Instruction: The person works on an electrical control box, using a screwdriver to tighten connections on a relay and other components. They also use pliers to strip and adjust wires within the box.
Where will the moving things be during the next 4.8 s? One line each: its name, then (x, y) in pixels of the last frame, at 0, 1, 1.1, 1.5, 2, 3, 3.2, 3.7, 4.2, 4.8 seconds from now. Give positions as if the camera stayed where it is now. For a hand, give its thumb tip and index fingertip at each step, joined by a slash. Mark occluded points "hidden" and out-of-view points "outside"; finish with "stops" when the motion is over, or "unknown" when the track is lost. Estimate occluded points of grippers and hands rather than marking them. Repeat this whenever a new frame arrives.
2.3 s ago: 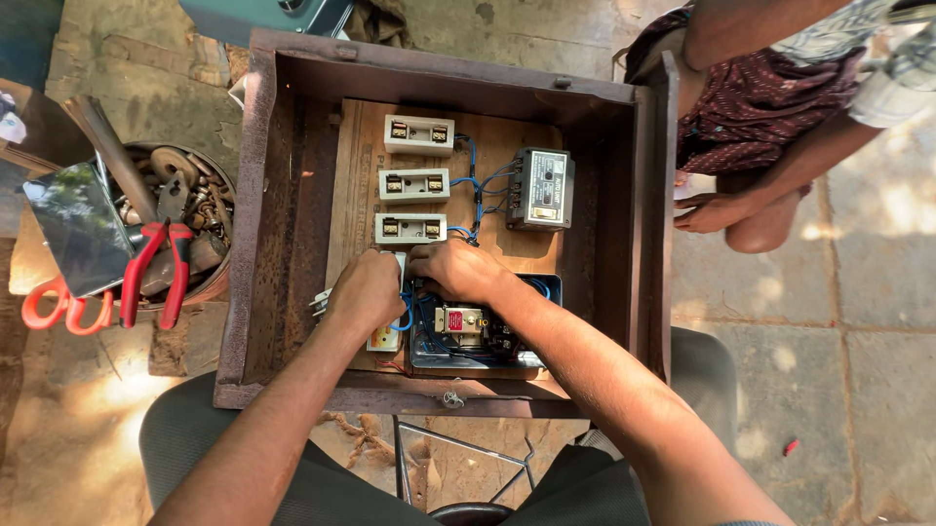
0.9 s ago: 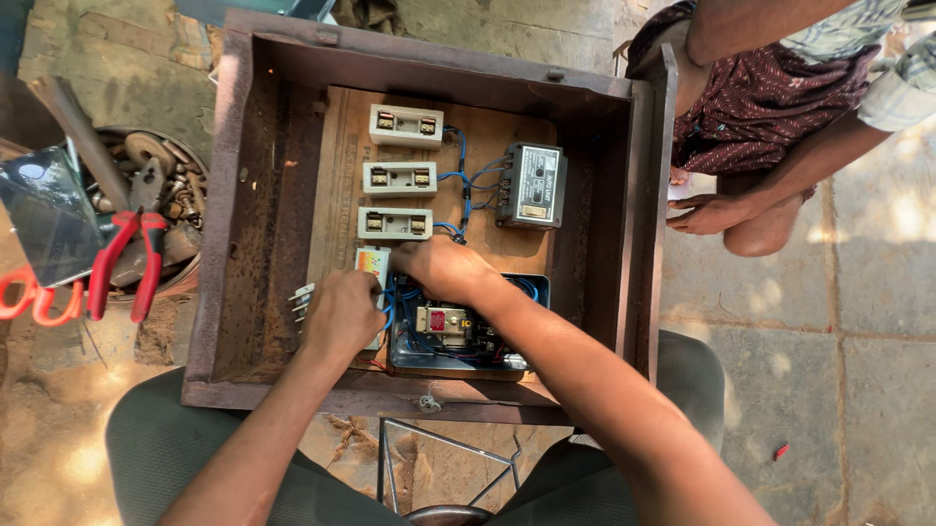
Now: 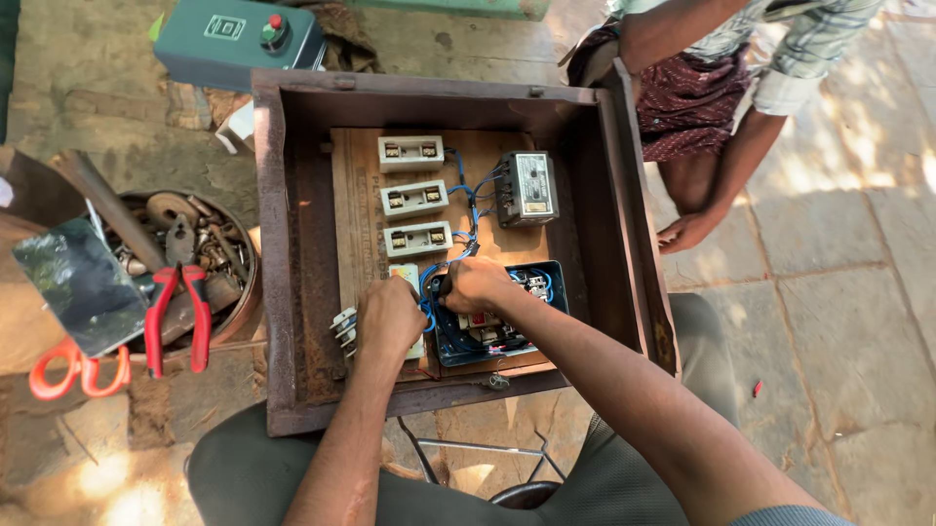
left hand: (408, 313)/(412, 307) (408, 302)/(415, 293) (407, 300)/(415, 293) (403, 293)/(415, 291) (406, 302)/(413, 296) (409, 298)/(409, 301) (409, 298)/(409, 299) (420, 290)/(404, 286) (418, 310)/(403, 313) (416, 324)/(404, 319)
right hand: (444, 302)/(452, 295) (448, 294)/(456, 289) (450, 294)/(456, 291) (458, 297)/(462, 296) (442, 297)/(455, 290) (449, 294)/(456, 295) (449, 297)/(451, 291) (440, 295)/(454, 288) (441, 299)/(455, 288) (456, 282)/(465, 280)

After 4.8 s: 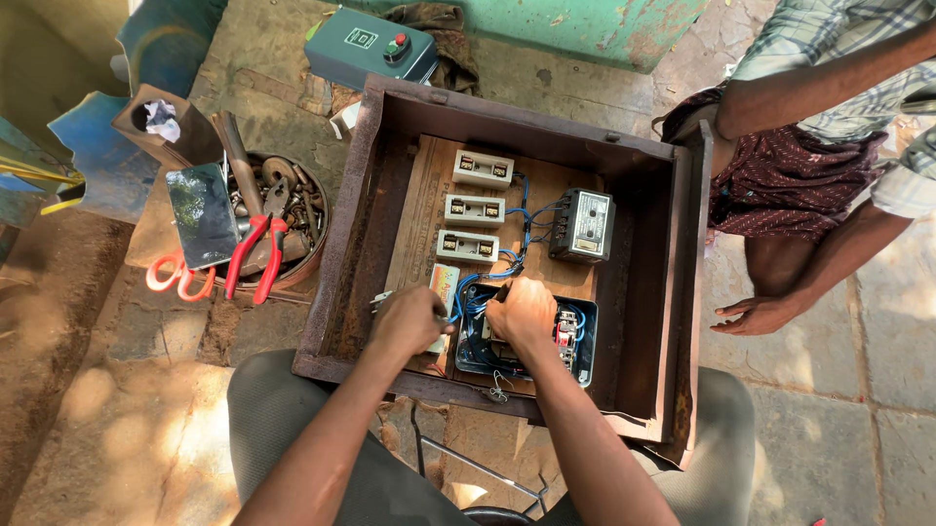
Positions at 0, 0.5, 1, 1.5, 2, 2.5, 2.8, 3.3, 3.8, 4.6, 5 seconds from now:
white terminal block: (380, 304) (380, 304) (380, 304) (380, 304) (380, 304) (380, 304) (380, 304) (380, 304) (397, 333) stops
blue wire: (468, 301) (476, 300) (492, 295) (497, 297) (492, 298) (479, 299) (472, 301) (486, 302) (488, 297) (506, 301) (503, 299)
left hand: (447, 328)/(439, 321) (436, 306)/(432, 305) (448, 309)/(449, 302) (442, 309)/(444, 309) (435, 306)/(450, 302) (439, 307)/(440, 301) (440, 301)/(443, 300) (437, 306)/(445, 300) (403, 303)/(395, 304) (406, 290)/(403, 295) (411, 293)/(415, 267)
right hand: (495, 300)/(505, 301) (507, 305)/(523, 301) (528, 303)/(545, 307) (535, 313)/(540, 312) (533, 309)/(541, 306) (496, 313)/(513, 301) (479, 297)/(497, 285) (516, 294)/(530, 297) (527, 299)/(548, 297) (553, 297)/(563, 307) (537, 303)/(558, 300)

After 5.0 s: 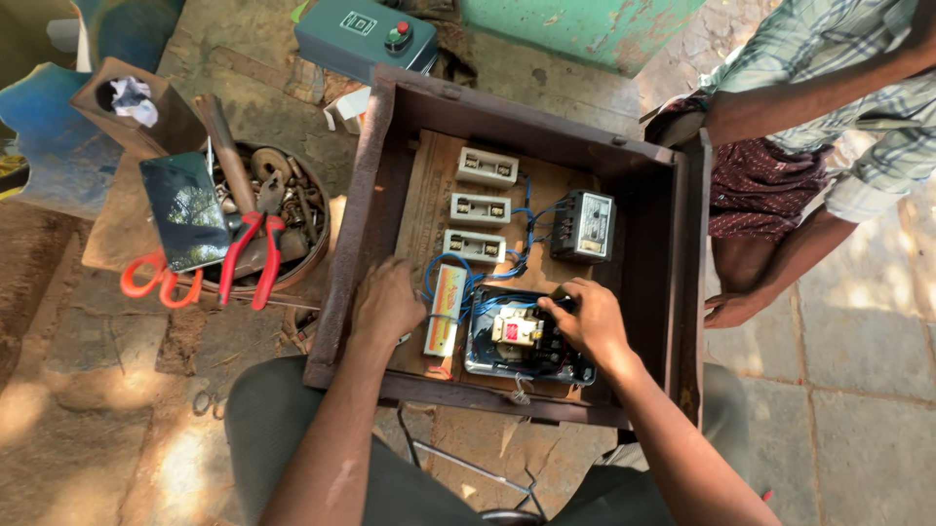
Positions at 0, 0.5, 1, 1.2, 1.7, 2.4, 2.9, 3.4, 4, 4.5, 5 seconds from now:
white terminal block: (401, 335) (401, 333) (415, 333) (425, 329) (425, 329) (422, 334) (415, 330) stops
blue wire: (505, 298) (488, 299) (498, 300) (494, 298) (489, 297) (495, 292) (485, 299) (497, 299) stops
left hand: (410, 293)/(412, 266) (443, 272)/(450, 255) (410, 291)/(416, 273) (433, 306)/(419, 287) (465, 292)/(430, 287) (409, 299)/(406, 290) (389, 292)/(382, 282) (362, 274)/(365, 269) (456, 305)/(431, 292) (437, 301)/(423, 292) (404, 277)/(411, 274)
right hand: (540, 302)/(560, 298) (513, 306)/(512, 286) (543, 295)/(549, 296) (539, 295)/(545, 299) (527, 299)/(533, 296) (528, 295)/(535, 292) (522, 301)/(520, 296) (528, 295)/(538, 287) (531, 298)/(540, 290) stops

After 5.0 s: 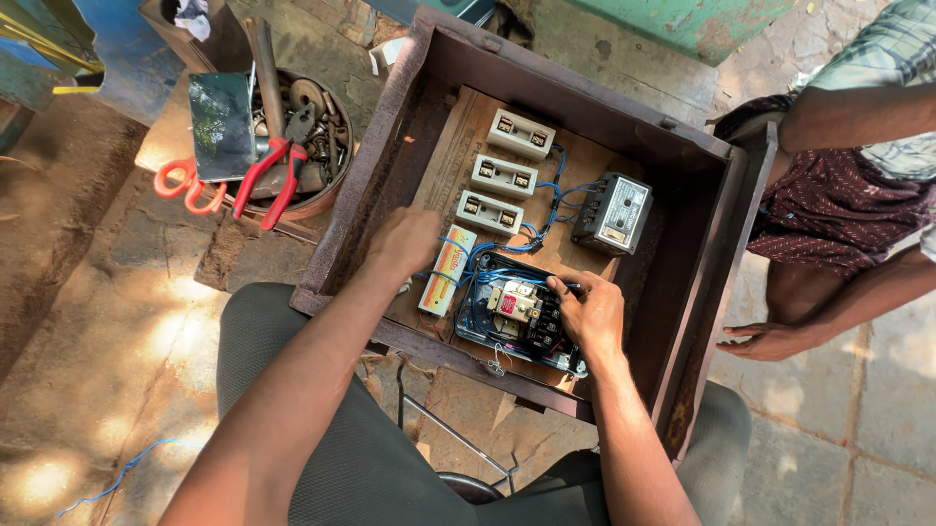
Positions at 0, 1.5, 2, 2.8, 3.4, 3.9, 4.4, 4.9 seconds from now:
blue wire: (510, 275) (516, 278) (523, 277) (531, 277) (547, 282) (551, 285) (533, 277) (539, 277)
left hand: (421, 234)/(429, 233) (428, 254)/(421, 249) (435, 243)/(448, 238) (484, 266)/(499, 257) (501, 275)/(494, 278) (487, 276)/(510, 278) (484, 262)/(497, 257) (447, 248)/(453, 236)
right hand: (550, 280)/(558, 275) (571, 278)/(580, 280) (589, 277)/(597, 282) (578, 305)/(576, 292) (570, 326)/(573, 299) (564, 319)/(575, 305) (580, 298)/(583, 299) (590, 279)/(596, 269)

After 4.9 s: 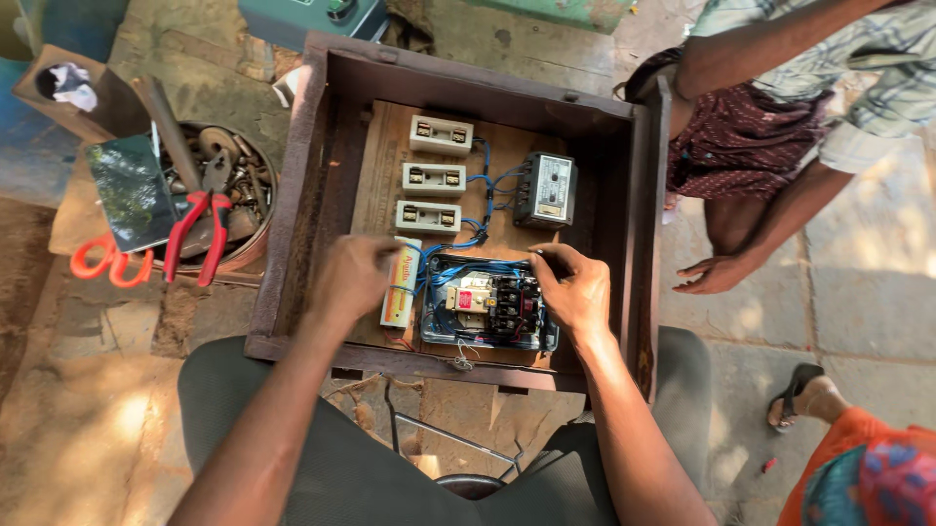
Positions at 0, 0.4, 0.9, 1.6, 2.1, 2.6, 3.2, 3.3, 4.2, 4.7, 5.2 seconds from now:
red-handled pliers: (206, 206) (206, 206) (238, 198) (533, 310) (517, 290) (504, 257) (534, 247) (553, 201) (235, 203) (221, 198) (221, 198)
blue wire: (486, 267) (460, 242) (492, 251) (491, 261) (470, 245) (466, 245) (456, 242) (455, 241) (476, 257) (490, 268) (499, 276)
left hand: (393, 260)/(397, 247) (463, 260)/(469, 254) (487, 258)/(497, 263) (482, 268)/(489, 276) (478, 263)/(485, 274) (482, 253)/(476, 262) (483, 236)/(444, 271) (481, 237)/(436, 269) (491, 267)/(509, 249) (482, 271)/(490, 266) (489, 292)/(496, 284)
right hand: (533, 257)/(536, 247) (462, 242)/(460, 219) (196, 234)/(251, 219) (555, 391)/(516, 330) (550, 352)/(539, 335) (538, 295)/(515, 261) (536, 297)/(524, 258) (551, 274)/(532, 223) (250, 217)/(260, 199) (529, 304)/(501, 269) (513, 312)/(521, 298)

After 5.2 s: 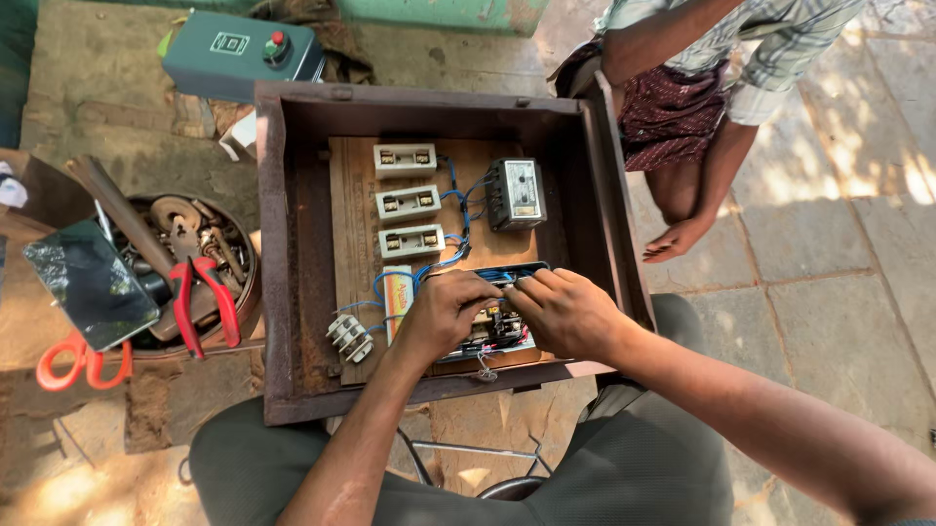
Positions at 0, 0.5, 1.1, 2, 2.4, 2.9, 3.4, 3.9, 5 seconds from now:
black smartphone: (91, 283) (91, 283) (91, 283) (89, 280) (90, 246) (93, 249) (84, 244) (82, 225) outside
blue wire: (497, 283) (498, 282) (461, 269) (492, 261) (492, 264) (497, 264) (497, 264) (505, 265) (495, 272)
green-handled screwdriver: hidden hidden hidden hidden hidden (101, 297) (101, 297) (101, 297) (95, 252)
left hand: (492, 301)/(496, 291) (488, 293)/(493, 284) (144, 514)/(141, 490) (134, 308)/(67, 319) (147, 285)/(74, 289) (153, 294)/(57, 255) (120, 275)/(42, 246) (115, 252)/(47, 229) (121, 253)/(110, 248)
right hand: (518, 314)/(522, 299) (504, 275)/(515, 293) (535, 230)/(528, 242) (532, 294)/(522, 279) (531, 302)/(522, 283) (537, 304)/(530, 288) (521, 282)/(514, 275) (515, 288)/(510, 279) (514, 296)/(512, 281)

